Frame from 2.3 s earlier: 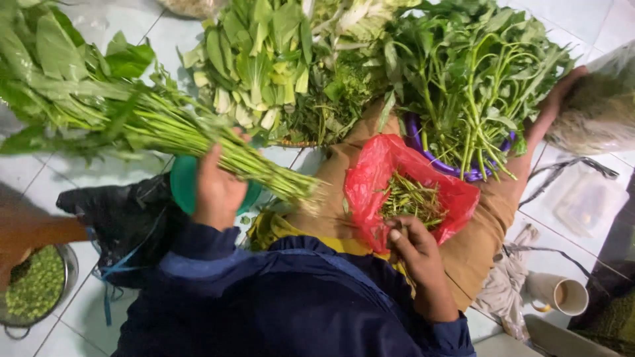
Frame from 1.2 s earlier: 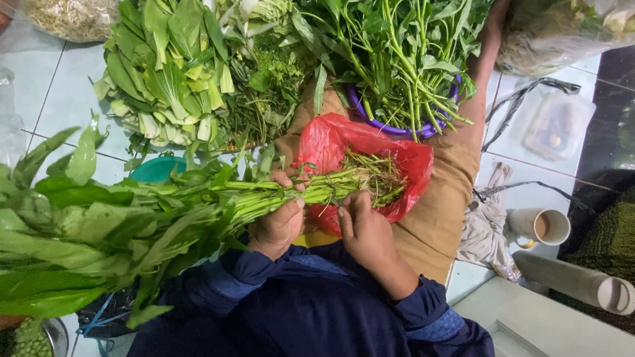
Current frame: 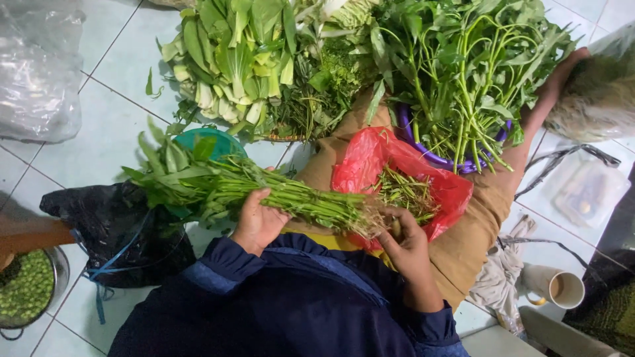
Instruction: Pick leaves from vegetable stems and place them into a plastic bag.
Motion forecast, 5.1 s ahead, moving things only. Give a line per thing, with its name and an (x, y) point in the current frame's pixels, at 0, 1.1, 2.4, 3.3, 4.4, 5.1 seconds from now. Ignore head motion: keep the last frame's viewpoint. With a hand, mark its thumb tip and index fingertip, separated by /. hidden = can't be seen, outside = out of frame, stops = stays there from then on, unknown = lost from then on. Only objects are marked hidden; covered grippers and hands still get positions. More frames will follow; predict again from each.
bunch of water spinach with roots: (243, 188) (168, 184) (156, 188) stops
small knife: (394, 226) (425, 216) (427, 219) hidden hidden hidden
handful of water spinach stalks: hidden hidden (77, 193) (363, 200) (401, 192) (401, 194)
left hand: (268, 186)/(274, 185) (202, 200)/(182, 221) (226, 169)/(240, 154) (404, 181)/(408, 182) (405, 190)/(400, 195) (403, 190)/(403, 194)
right hand: (376, 235)/(385, 214) (413, 217)/(415, 202) (414, 217)/(415, 204) (424, 206)/(416, 206) (414, 201)/(422, 222) (437, 221)/(425, 207)

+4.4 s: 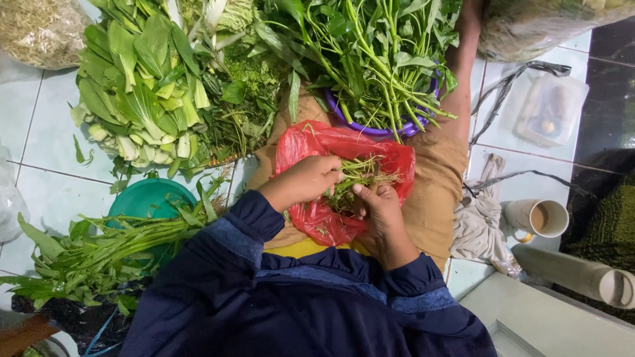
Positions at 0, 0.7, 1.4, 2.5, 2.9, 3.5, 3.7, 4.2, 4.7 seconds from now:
handful of water spinach stalks: (337, 178) (339, 180) (343, 188) (313, 191) (313, 194) (320, 214) (303, 205) (304, 205) (313, 209)
left hand: (340, 176)/(339, 182) (339, 176)/(341, 179) (345, 194)/(343, 195) (310, 193)/(304, 185) (309, 204)/(303, 197) (313, 229)/(308, 222) (298, 220)/(293, 215) (302, 210)/(294, 218) (313, 226)/(306, 231)
right hand: (354, 183)/(370, 201) (381, 197)/(369, 185) (360, 188)/(355, 179) (373, 188)/(365, 175) (365, 191)/(359, 173) (365, 183)/(363, 177) (386, 179)/(379, 171) (357, 202)/(357, 176) (382, 175)/(379, 171)

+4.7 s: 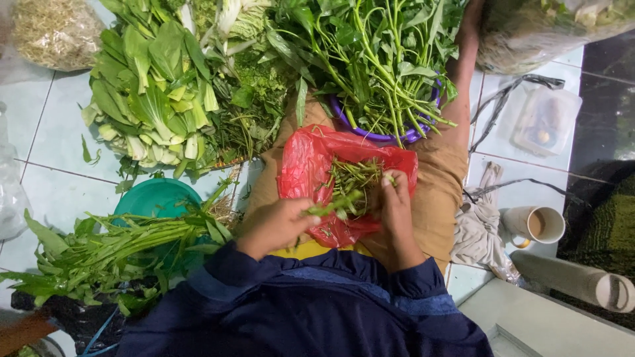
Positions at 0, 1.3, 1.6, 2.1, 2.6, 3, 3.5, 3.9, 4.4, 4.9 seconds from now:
purple basket of water spinach: (383, 75) (383, 75) (383, 75) (383, 75) (383, 75) (383, 75) (383, 75) (361, 35) (372, 38) (374, 28)
small knife: hidden hidden hidden hidden (441, 197) (499, 200) hidden hidden hidden hidden
handful of water spinach stalks: (317, 209) (405, 96) hidden hidden hidden hidden hidden hidden hidden hidden
left hand: (317, 225)/(310, 230) (388, 112)/(412, 87) (278, 165)/(289, 146) (196, 257)/(194, 254) (286, 259)/(282, 263) (288, 258)/(282, 262) (290, 260)/(281, 266) (290, 254)/(280, 259) stops
right hand: (384, 178)/(381, 175) (360, 188)/(359, 167) (363, 188)/(360, 173) (365, 203)/(363, 180) (433, 192)/(433, 197) (473, 183)/(467, 196) (431, 79)/(425, 110) (454, 72)/(414, 99) (433, 90)/(408, 96) (451, 82)/(463, 83)

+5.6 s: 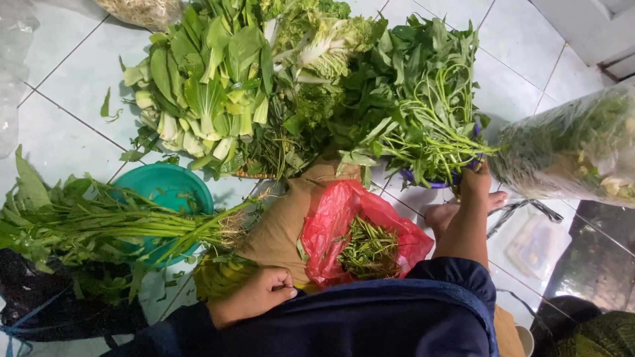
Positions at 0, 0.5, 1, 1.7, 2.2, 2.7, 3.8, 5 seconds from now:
red plastic bag: (363, 235) (363, 235) (363, 235) (346, 245) (387, 241) (538, 279) (452, 244) (415, 226)
left hand: (297, 291)/(288, 294) (296, 290)/(287, 294) (292, 295)/(282, 298) (285, 312)/(280, 311) (203, 298)/(196, 304) (220, 285)/(215, 289) (399, 275)/(394, 266) (289, 278)/(296, 270)
right hand: (465, 171)/(477, 159) (469, 194)/(483, 192) (476, 198)/(436, 202) (387, 210)/(432, 199) (399, 246)/(405, 240) (448, 203)/(466, 203) (479, 253)/(481, 251) (416, 267)/(421, 257)

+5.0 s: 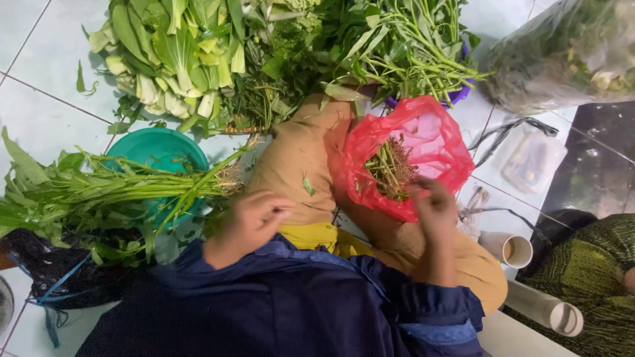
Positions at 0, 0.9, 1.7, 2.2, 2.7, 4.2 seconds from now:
small knife: hidden (413, 202) (415, 186) hidden hidden (391, 183)
single water spinach stalk: (203, 183) (217, 169) (333, 172) (314, 124) (418, 38) hidden
left hand: (291, 210)/(296, 202) (209, 180)/(210, 168) (385, 182)/(389, 176) (390, 148)/(393, 153) (440, 85)/(467, 75) (156, 183)/(155, 176)
right hand: (413, 192)/(418, 183) (398, 203)/(399, 180) (422, 188)/(419, 176) (422, 169)/(416, 164) (393, 171)/(395, 158) (385, 180)/(387, 168)

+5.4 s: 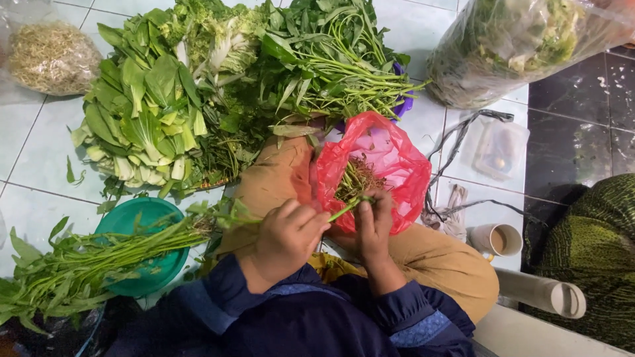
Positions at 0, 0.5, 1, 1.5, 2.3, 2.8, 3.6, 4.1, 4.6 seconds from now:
single water spinach stalk: (273, 220) (259, 196) (311, 57) hidden hidden hidden hidden hidden hidden
single water spinach stalk: hidden hidden hidden hidden (130, 248) (190, 215) (270, 191) (318, 53) hidden
left hand: (329, 219)/(330, 216) (338, 201)/(332, 207) (369, 74)/(393, 44) (205, 203)/(203, 197) (139, 239)/(145, 238) (221, 211)/(227, 207) (336, 203)/(338, 201) (349, 106)/(379, 82) (170, 247)/(165, 238)
right hand: (369, 203)/(365, 193) (392, 180)/(403, 161) (375, 186)/(387, 168) (372, 194)/(374, 179) (363, 195)/(362, 182) (349, 220)/(343, 194) (388, 186)/(388, 173) (366, 192)/(371, 172) (371, 188)/(368, 177)

